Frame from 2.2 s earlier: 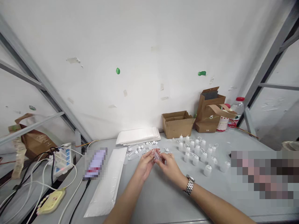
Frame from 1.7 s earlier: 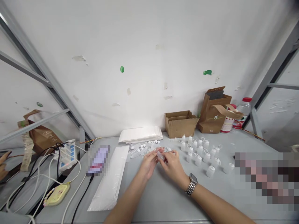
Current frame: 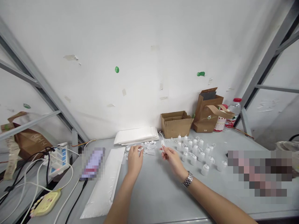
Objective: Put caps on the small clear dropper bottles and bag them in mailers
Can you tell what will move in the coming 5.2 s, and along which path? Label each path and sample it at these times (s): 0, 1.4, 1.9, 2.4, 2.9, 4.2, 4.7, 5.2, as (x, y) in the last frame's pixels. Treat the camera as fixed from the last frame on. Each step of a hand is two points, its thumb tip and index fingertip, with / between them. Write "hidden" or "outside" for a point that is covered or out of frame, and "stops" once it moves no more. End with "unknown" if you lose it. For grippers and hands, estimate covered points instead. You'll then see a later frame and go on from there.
small clear dropper bottle: (163, 145) (160, 147) (145, 171) (145, 170) (156, 150) (154, 157) (156, 156) (154, 154)
small white bottle cap: hidden hidden hidden hidden (144, 148) (152, 151) (153, 152) (150, 150)
left hand: (143, 149)/(143, 147) (134, 153)/(137, 151) (136, 151)/(139, 150) (137, 150)/(140, 146) (145, 147)/(145, 145) (152, 151)/(153, 150) (152, 150)/(154, 150) (150, 149)/(152, 148)
right hand: (163, 146)/(160, 151) (159, 148)/(158, 155) (151, 168)/(150, 169) (150, 170)/(150, 169) (157, 152)/(154, 154) (152, 160)/(156, 161) (154, 157)/(157, 160) (156, 152)/(155, 159)

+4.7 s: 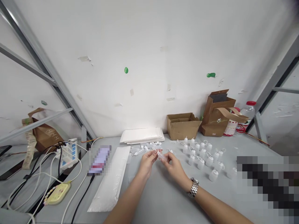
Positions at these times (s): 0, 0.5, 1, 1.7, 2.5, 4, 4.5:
small clear dropper bottle: (162, 157) (160, 155) (162, 155) (159, 155) (162, 151) (157, 154) (157, 155)
left hand: (158, 151)/(160, 151) (156, 150)/(158, 149) (158, 150)/(160, 149) (156, 150)/(159, 148) (160, 154)/(160, 154) (150, 147)/(151, 143) (152, 147)/(153, 145)
right hand: (160, 158)/(162, 161) (162, 153)/(161, 160) (165, 150)/(162, 162) (162, 156)/(161, 160) (165, 151)/(163, 160) (162, 154)/(161, 163) (161, 154)/(162, 163)

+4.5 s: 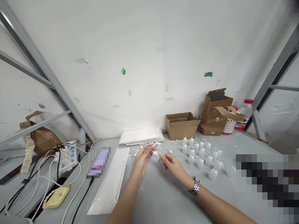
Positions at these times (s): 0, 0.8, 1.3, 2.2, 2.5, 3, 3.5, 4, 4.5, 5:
small clear dropper bottle: (156, 155) (157, 155) (171, 152) (237, 181) (230, 175) (227, 176) stops
small white bottle cap: (154, 153) (155, 153) (181, 161) (239, 179) (232, 173) (228, 174) stops
left hand: (151, 148)/(152, 145) (154, 150)/(155, 149) (148, 175)/(140, 160) unknown
right hand: (160, 154)/(161, 163) (160, 156)/(161, 164) (166, 158)/(160, 157) (236, 182)/(236, 182) (229, 177)/(230, 175) (226, 179)/(226, 176) (225, 180)/(225, 174) (233, 186)/(234, 177) (235, 175)/(232, 162) (226, 187)/(221, 172)

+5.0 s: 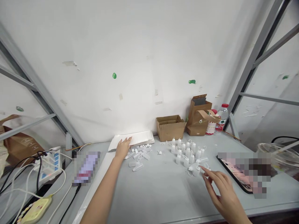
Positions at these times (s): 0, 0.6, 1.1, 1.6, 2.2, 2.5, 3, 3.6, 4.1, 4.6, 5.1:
white bubble mailer: (132, 139) (126, 140) (90, 146) (153, 200) (149, 207) (151, 205) (152, 211) (154, 206) (153, 204) (154, 209) (154, 205)
small clear dropper bottle: (178, 159) (178, 159) (178, 159) (178, 159) (178, 159) (176, 160) (160, 167) hidden hidden hidden hidden
small clear dropper bottle: (186, 162) (186, 162) (186, 162) (186, 162) hidden hidden hidden hidden (184, 160) (158, 165) hidden
left hand: (128, 145)/(132, 137) (126, 142)/(132, 138) (94, 151)/(92, 147) unknown
right hand: (205, 181)/(201, 168) (138, 183)/(135, 171) (134, 170)/(134, 161) (163, 171)/(169, 183) (179, 156)/(181, 154) (177, 154)/(177, 156) (164, 161)/(163, 164) (161, 167)/(162, 172) (184, 155)/(184, 160) (159, 158)/(159, 161) (164, 166)/(162, 164)

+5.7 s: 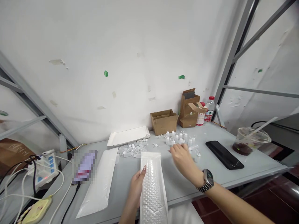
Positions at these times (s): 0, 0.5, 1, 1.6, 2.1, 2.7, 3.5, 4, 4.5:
white bubble mailer: (153, 189) (154, 195) (155, 193) (149, 186) (151, 192) (156, 194) (105, 176) (104, 176) (101, 175)
small clear dropper bottle: (172, 149) (143, 156) (146, 153) hidden hidden hidden hidden hidden hidden
left hand: (146, 167)/(149, 170) (147, 167)/(150, 172) (147, 167)/(152, 171) (135, 163)/(138, 161) (131, 160)/(135, 155) (135, 185)/(140, 174) (93, 200)/(102, 191) (98, 189)/(97, 173) (130, 142)/(133, 134)
right hand: (173, 150)/(173, 156) (144, 156)/(145, 160) (144, 145)/(146, 151) (146, 161)/(148, 161) (146, 176)/(153, 181) (146, 187)/(154, 186) (168, 149)/(165, 150) (166, 150)/(165, 155) (165, 156)/(163, 160)

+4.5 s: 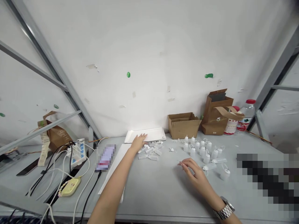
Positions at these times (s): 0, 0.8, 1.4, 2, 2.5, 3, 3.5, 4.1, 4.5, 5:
small clear dropper bottle: (225, 174) (225, 174) (204, 168) (185, 163) hidden hidden hidden hidden hidden hidden
white bubble mailer: (146, 135) (179, 190) (174, 194) (174, 198) (171, 194) (171, 195) (177, 198) (171, 195) (171, 196) (175, 198)
small clear dropper bottle: (209, 167) (209, 167) (209, 167) (210, 168) (210, 169) (211, 170) (182, 164) hidden hidden hidden
small clear dropper bottle: hidden hidden hidden hidden hidden (197, 157) (197, 158) (196, 158) (196, 158) (183, 157)
left hand: (145, 141)/(148, 134) (156, 168)/(155, 158) (170, 176)/(170, 176) (176, 185)/(175, 184) (167, 173)/(169, 174) (174, 182)/(170, 179) (182, 192)/(177, 185) (175, 183)/(173, 181) (173, 182)/(171, 183) (181, 191)/(176, 187)
right hand: (183, 164)/(180, 168) (182, 179)/(180, 184) (205, 150)/(207, 156) (184, 157)/(182, 160) (193, 164)/(189, 155) (215, 166)/(211, 168) (182, 158)/(181, 157) (192, 157)/(187, 155) (202, 159)/(195, 160) (185, 157)/(186, 144)

